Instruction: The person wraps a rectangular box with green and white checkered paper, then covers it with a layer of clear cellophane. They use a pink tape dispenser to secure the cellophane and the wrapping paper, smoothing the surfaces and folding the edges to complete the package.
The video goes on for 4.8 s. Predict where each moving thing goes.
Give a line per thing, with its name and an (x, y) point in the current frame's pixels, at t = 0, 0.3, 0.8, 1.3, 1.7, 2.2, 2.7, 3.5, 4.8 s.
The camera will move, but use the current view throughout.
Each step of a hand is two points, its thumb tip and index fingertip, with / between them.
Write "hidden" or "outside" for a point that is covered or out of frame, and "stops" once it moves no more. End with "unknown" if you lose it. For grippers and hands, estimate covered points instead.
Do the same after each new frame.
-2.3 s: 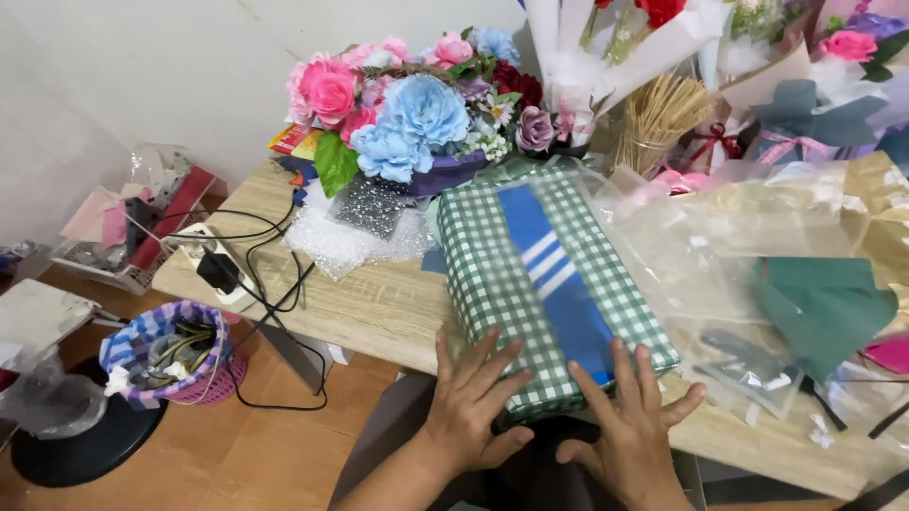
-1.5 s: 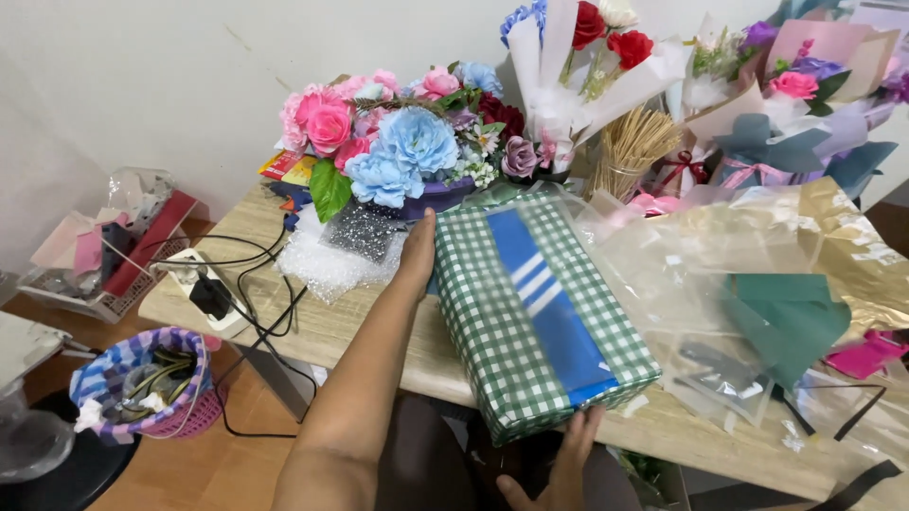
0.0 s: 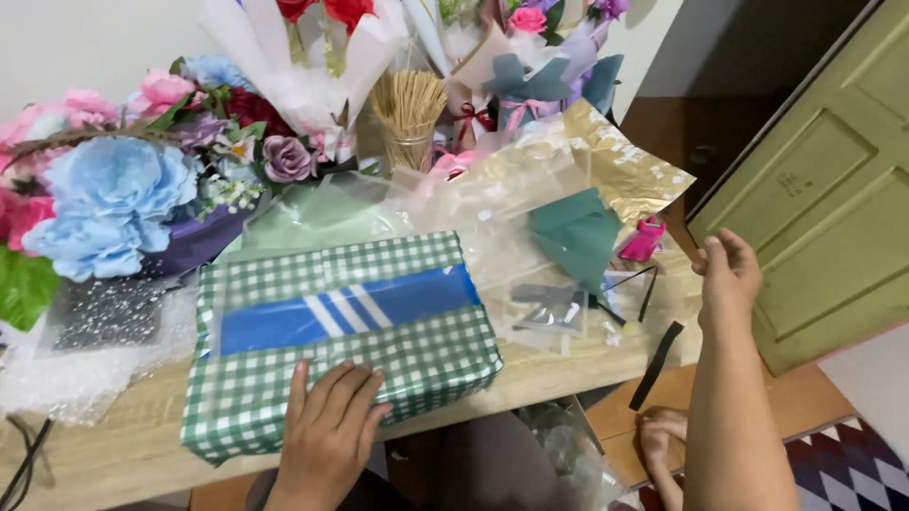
left hand: (386, 408)/(381, 378) (389, 409)/(381, 377) (388, 409)/(381, 376) (385, 409)/(381, 376) (385, 410)/(379, 376) (382, 409)/(373, 369) (388, 423)/(381, 377) (323, 401)/(321, 419) (330, 410)/(305, 373)
right hand: (714, 239)/(720, 231) (673, 216)/(675, 226) (653, 218)/(658, 226) (659, 231)/(663, 235) (654, 231)/(658, 242) (670, 217)/(668, 228) (455, 350)/(444, 353) (388, 408)/(385, 329) (396, 401)/(399, 403)

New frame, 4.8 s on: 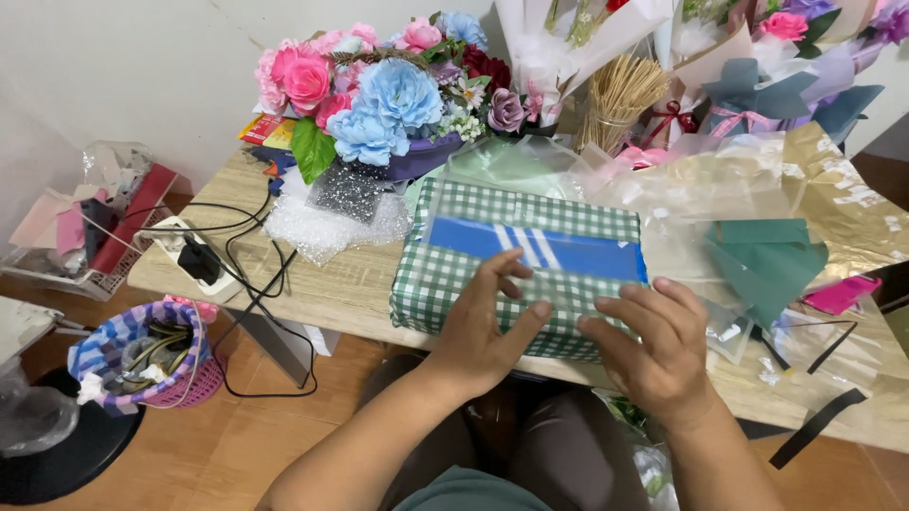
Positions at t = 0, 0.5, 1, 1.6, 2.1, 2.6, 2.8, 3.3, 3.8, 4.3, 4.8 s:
green checkered wrapped box: (518, 267) (518, 267) (518, 267) (527, 272) (532, 277) (512, 266) (458, 272) (417, 294) (515, 304) (568, 324) (562, 331)
translucent cellophane sheet: hidden hidden hidden hidden hidden hidden (675, 255) (645, 247) (742, 176) (639, 195) (599, 216)
left hand: (540, 304)/(523, 271) (538, 329)/(539, 305) (536, 327)/(537, 302) (358, 309)/(380, 270) (329, 302)/(354, 259) (361, 312)/(384, 273) (321, 315)/(322, 292) (291, 326)/(282, 304) (387, 337)/(374, 301) (428, 340)/(421, 299) (419, 357)/(419, 312)
right hand: (584, 324)/(590, 324) (573, 289)/(571, 276) (543, 349)/(552, 309) (695, 367)/(665, 312) (729, 382)/(712, 326) (660, 380)/(634, 309) (626, 399)/(603, 324) (641, 307)/(644, 318) (755, 263)/(753, 234) (638, 300)/(607, 280) (607, 326)/(619, 262)

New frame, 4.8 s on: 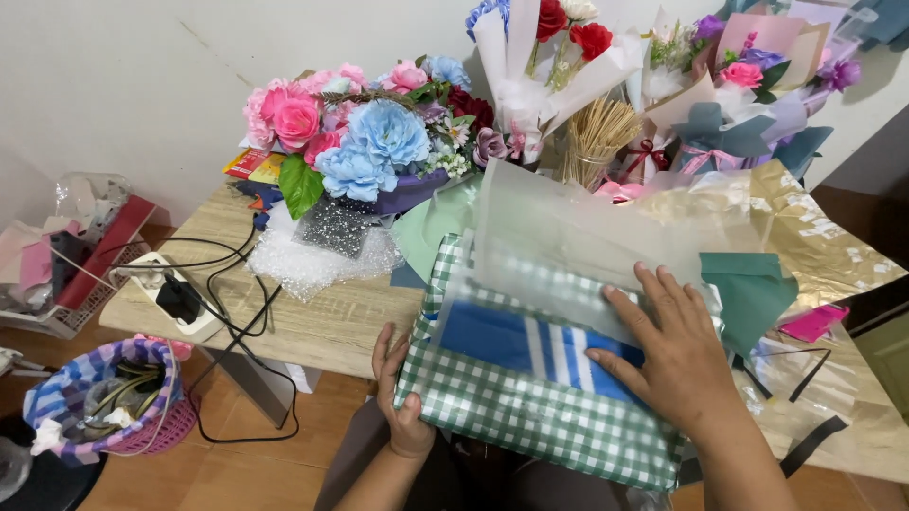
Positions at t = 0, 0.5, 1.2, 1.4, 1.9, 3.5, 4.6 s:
green checkered wrapped box: (554, 362) (563, 359) (571, 328) (540, 290) stops
translucent cellophane sheet: (585, 248) (579, 246) (544, 280) (556, 283) (595, 298) (629, 436) (635, 438)
small white tape scrap: (714, 298) (706, 303) (692, 312) (709, 324) (749, 357) (726, 483) (724, 447)
left hand: (411, 392)/(411, 344) (414, 395)/(410, 341) (410, 408)/(362, 316) (490, 404)/(463, 346) (494, 376)/(488, 350) (564, 478)/(611, 425) (539, 431)/(560, 422)
right hand: (597, 356)/(606, 293) (592, 353)/(603, 296) (550, 422)/(558, 322) (565, 433)/(571, 333) (591, 446)/(613, 353) outside/(653, 494) outside/(578, 502)

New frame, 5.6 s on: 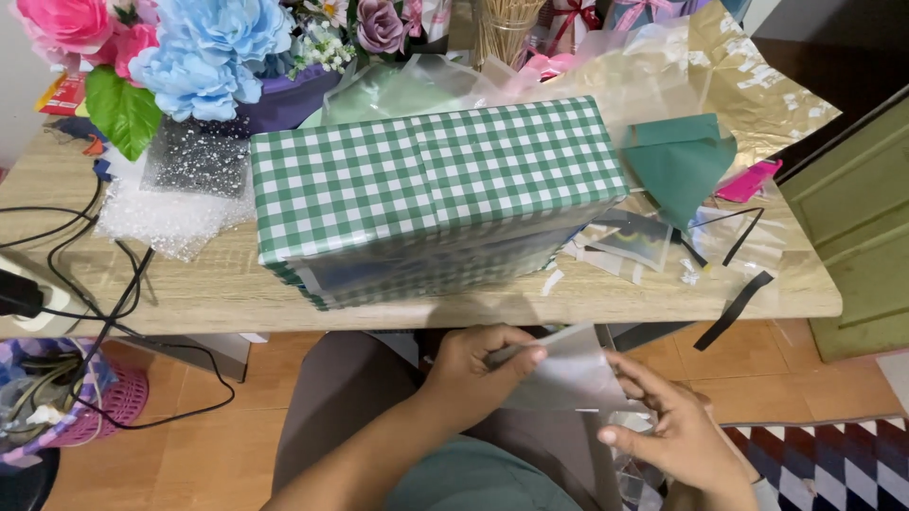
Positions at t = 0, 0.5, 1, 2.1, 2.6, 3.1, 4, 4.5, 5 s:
translucent cellophane sheet: (565, 372) (544, 357) (522, 337) (618, 400) (586, 409) (574, 395) (565, 426) (585, 425) (594, 433)
small white tape scrap: hidden hidden (655, 393) (630, 397) (590, 376) (584, 375) (609, 393) (639, 408) (642, 403)
left hand: (539, 353)/(537, 358) (460, 306)/(465, 313) (388, 295)/(397, 301) (604, 410)/(603, 393) (580, 394)/(579, 402) (576, 389)/(580, 397) (580, 388)/(583, 402) (576, 410)/(578, 422) (576, 414)/(583, 423)
right hand: (602, 431)/(607, 353) (647, 420)/(641, 378) (648, 406)/(681, 321) (630, 412)/(622, 364) (601, 392)/(589, 355) (606, 388)/(593, 369) (633, 397)/(644, 422) (667, 413)/(700, 414) (666, 404)/(696, 402)

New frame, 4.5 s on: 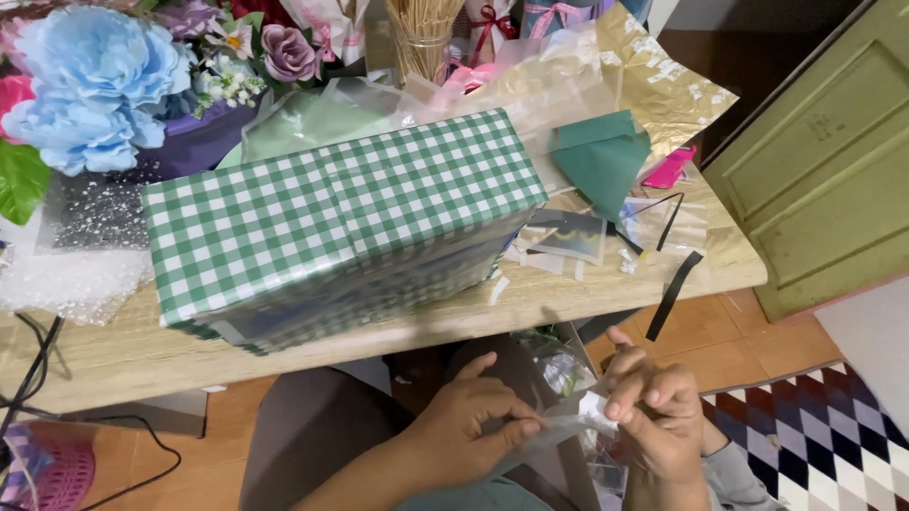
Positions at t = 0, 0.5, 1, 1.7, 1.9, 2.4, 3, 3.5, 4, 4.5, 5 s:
translucent cellophane sheet: (547, 437) (557, 443) (544, 423) (480, 382) (466, 372) (424, 391) (322, 426) (285, 454) (373, 392) (409, 387) (400, 387)
small white tape scrap: (595, 412) (599, 405) (672, 297) hidden hidden hidden hidden hidden hidden hidden hidden
left hand: (536, 423)/(541, 435) (538, 426)/(545, 435) (518, 407)/(529, 411) (446, 377)/(460, 376) (418, 376)/(434, 370) (378, 385)/(398, 383) (215, 426)/(238, 425) (165, 463)/(206, 443) (204, 417)/(224, 430) (292, 414)/(301, 413) (285, 424)/(272, 400)
right hand: (622, 412)/(652, 409) (621, 402)/(648, 396) (669, 301)/(692, 291) (669, 254)/(667, 240) (669, 260)/(665, 247) (559, 324)/(543, 313) (458, 362)/(444, 331) (386, 422)/(381, 417) (482, 377)/(468, 371) (516, 386)/(513, 321) (526, 348)/(526, 299)

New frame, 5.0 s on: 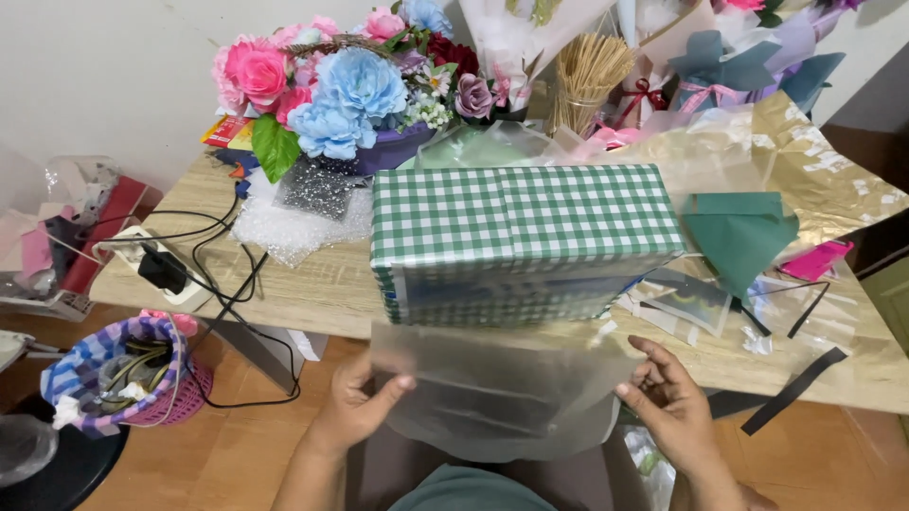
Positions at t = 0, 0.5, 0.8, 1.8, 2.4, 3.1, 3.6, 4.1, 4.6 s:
green checkered wrapped box: (520, 241) (520, 241) (520, 241) (534, 251) (558, 215) (680, 269) (632, 206) (580, 192) (534, 195)
translucent cellophane sheet: (500, 386) (523, 390) (515, 333) (389, 232) (406, 223) (444, 293) (462, 322) (468, 378) (478, 382)
left hand: (407, 380)/(402, 358) (404, 376)/(386, 390) (376, 333)/(375, 329) (264, 310)/(233, 295) (342, 312)/(348, 287) (486, 344)/(539, 364) (535, 363)/(559, 373) (404, 348)/(486, 349) (446, 343)/(493, 350)
right hand: (622, 392)/(631, 346) (632, 388)/(627, 377) (634, 362)/(633, 345) (560, 243)/(559, 178) (557, 288)/(532, 173) (610, 346)/(612, 278) (596, 324)/(563, 341) (559, 332)/(520, 335) (537, 338)/(491, 354)

